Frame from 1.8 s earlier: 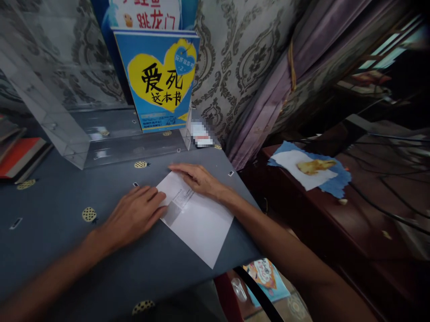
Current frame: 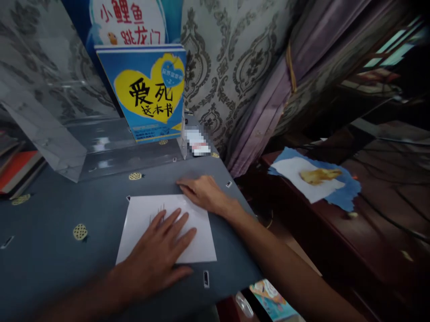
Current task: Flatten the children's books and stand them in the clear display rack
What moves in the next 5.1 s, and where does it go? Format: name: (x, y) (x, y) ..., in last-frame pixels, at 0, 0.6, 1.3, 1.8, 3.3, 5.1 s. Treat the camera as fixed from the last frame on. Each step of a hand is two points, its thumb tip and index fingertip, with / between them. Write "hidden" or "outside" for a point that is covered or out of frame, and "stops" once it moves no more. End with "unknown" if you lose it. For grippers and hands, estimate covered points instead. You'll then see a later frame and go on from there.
white booklet: (167, 227) (168, 227) (143, 198) (150, 236) (152, 159) (155, 123)
left hand: (194, 270)/(197, 232) (189, 255)/(190, 238) (98, 214)/(102, 227) (168, 185)/(157, 187) (129, 177)/(123, 173) (126, 136)/(130, 133)
right hand: (182, 186)/(178, 185) (184, 185)/(183, 182) (198, 159)/(183, 196) (177, 211)/(173, 199) (171, 160)/(175, 165) (183, 120)/(178, 121)

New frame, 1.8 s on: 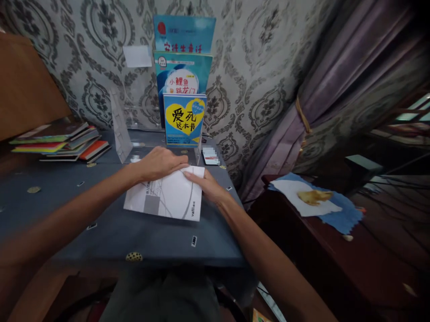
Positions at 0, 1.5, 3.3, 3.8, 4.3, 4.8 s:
white booklet: (166, 191) (178, 153) (184, 133) (183, 139) stops
left hand: (184, 161)/(177, 165) (161, 159)/(158, 156) (165, 136)/(167, 136) (165, 140)/(165, 142) (166, 142)/(167, 145) (167, 142)/(168, 145)
right hand: (187, 171)/(185, 174) (189, 153)/(191, 158) (202, 133)/(199, 134) (203, 133)/(202, 137) stops

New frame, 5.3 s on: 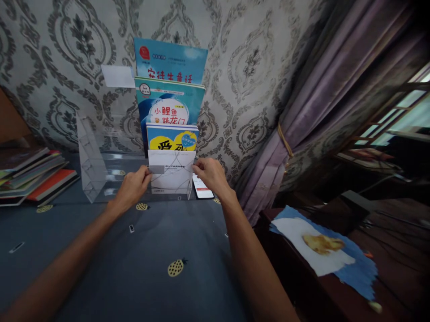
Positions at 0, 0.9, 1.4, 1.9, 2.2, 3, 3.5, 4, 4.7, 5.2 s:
white booklet: (171, 172) (172, 177) (170, 188) stops
purple-blue storybook with brown back cover: (17, 157) (17, 157) (17, 157) (17, 157) (17, 157) outside outside outside (54, 250) (104, 258)
left hand: (150, 175)/(149, 178) (155, 178)/(147, 176) (154, 188)/(151, 184) (142, 192)/(144, 184) (91, 171)/(89, 175) (29, 165)/(11, 168) (2, 187)/(0, 169) outside/(14, 197) (47, 268)/(62, 237) (80, 257)/(87, 240)
right hand: (195, 167)/(193, 172) (195, 172)/(198, 176) (204, 175)/(202, 178) (203, 161)/(202, 165) (177, 210)/(168, 198) (127, 276)/(126, 281) (123, 278)/(120, 283) (121, 279)/(118, 285) (118, 279)/(116, 281) (120, 270)/(117, 268)

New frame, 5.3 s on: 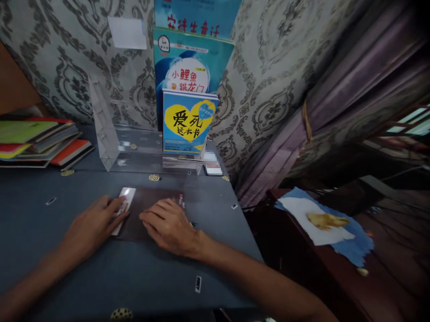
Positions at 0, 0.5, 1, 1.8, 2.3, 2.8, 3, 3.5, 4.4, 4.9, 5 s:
purple-blue storybook with brown back cover: (148, 213) (164, 215) (183, 214) (179, 214) (179, 215) (186, 216) (188, 217) (192, 218) (200, 221) (201, 225) (201, 224)
left hand: (123, 210)/(125, 202) (140, 191)/(146, 186) (159, 193)/(164, 194) (159, 194)/(164, 194) (157, 193)/(163, 195) (159, 195)/(164, 196) (158, 196)/(163, 197) (158, 197)/(164, 195) (168, 210)/(174, 196) (218, 268)/(227, 249) (217, 271)/(230, 256)
right hand: (143, 221)/(140, 221) (136, 250)/(132, 230) (164, 247)/(155, 234) (153, 243)/(145, 238) (160, 219)/(153, 210) (166, 218)/(160, 205) (176, 218)/(168, 204) (202, 216)/(195, 201) (223, 216)/(213, 205) stops

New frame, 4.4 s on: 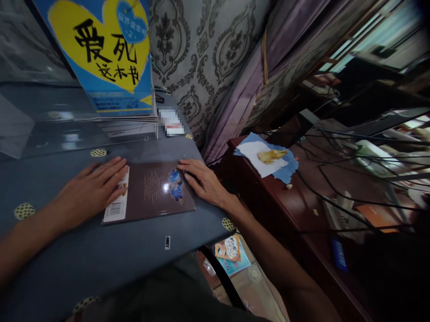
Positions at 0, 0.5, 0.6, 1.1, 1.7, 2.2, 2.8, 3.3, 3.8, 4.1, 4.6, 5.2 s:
purple-blue storybook with brown back cover: (150, 191) (149, 192) (149, 191) (149, 191) (138, 221) (131, 246) (137, 214) (142, 195) (144, 189) stops
left hand: (121, 187)/(130, 169) (185, 222)/(193, 203) (185, 225)/(196, 208) (172, 214)/(181, 196) (141, 280)/(155, 221) (117, 261)/(150, 246) (91, 192)/(119, 173) (118, 177)/(117, 167) (115, 171)/(118, 163) (115, 170)/(119, 165) stops
right hand: (185, 175)/(175, 168) (188, 174)/(176, 168) (188, 175)/(176, 168) (186, 180)/(175, 172) (178, 266)/(170, 214) (176, 279)/(172, 242) (188, 188)/(181, 169) (148, 151)/(157, 155) (150, 149)/(156, 154) (153, 151)/(155, 143) (119, 172)/(104, 158) (115, 172)/(111, 159)

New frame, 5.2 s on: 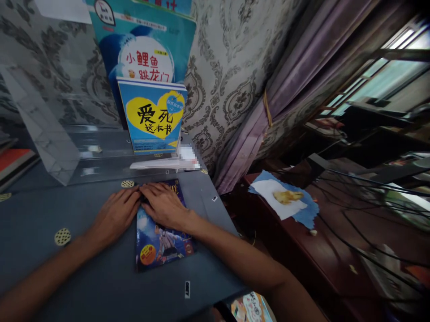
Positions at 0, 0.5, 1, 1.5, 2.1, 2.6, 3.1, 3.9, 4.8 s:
left hand: (139, 203)/(143, 198) (139, 202)/(143, 196) (140, 203)/(142, 197) (152, 199)/(153, 192) (173, 194)/(178, 189) (176, 204)/(183, 198) (178, 212)/(185, 204) (185, 240)/(195, 232) (169, 257)/(190, 258)
right hand: (140, 204)/(137, 191) (154, 196)/(150, 191) (172, 180)/(171, 186) (176, 172)/(173, 180) (179, 168)/(173, 180) (179, 168)/(174, 180) (178, 169)/(174, 180) (178, 170)/(174, 180) (178, 173)/(174, 182)

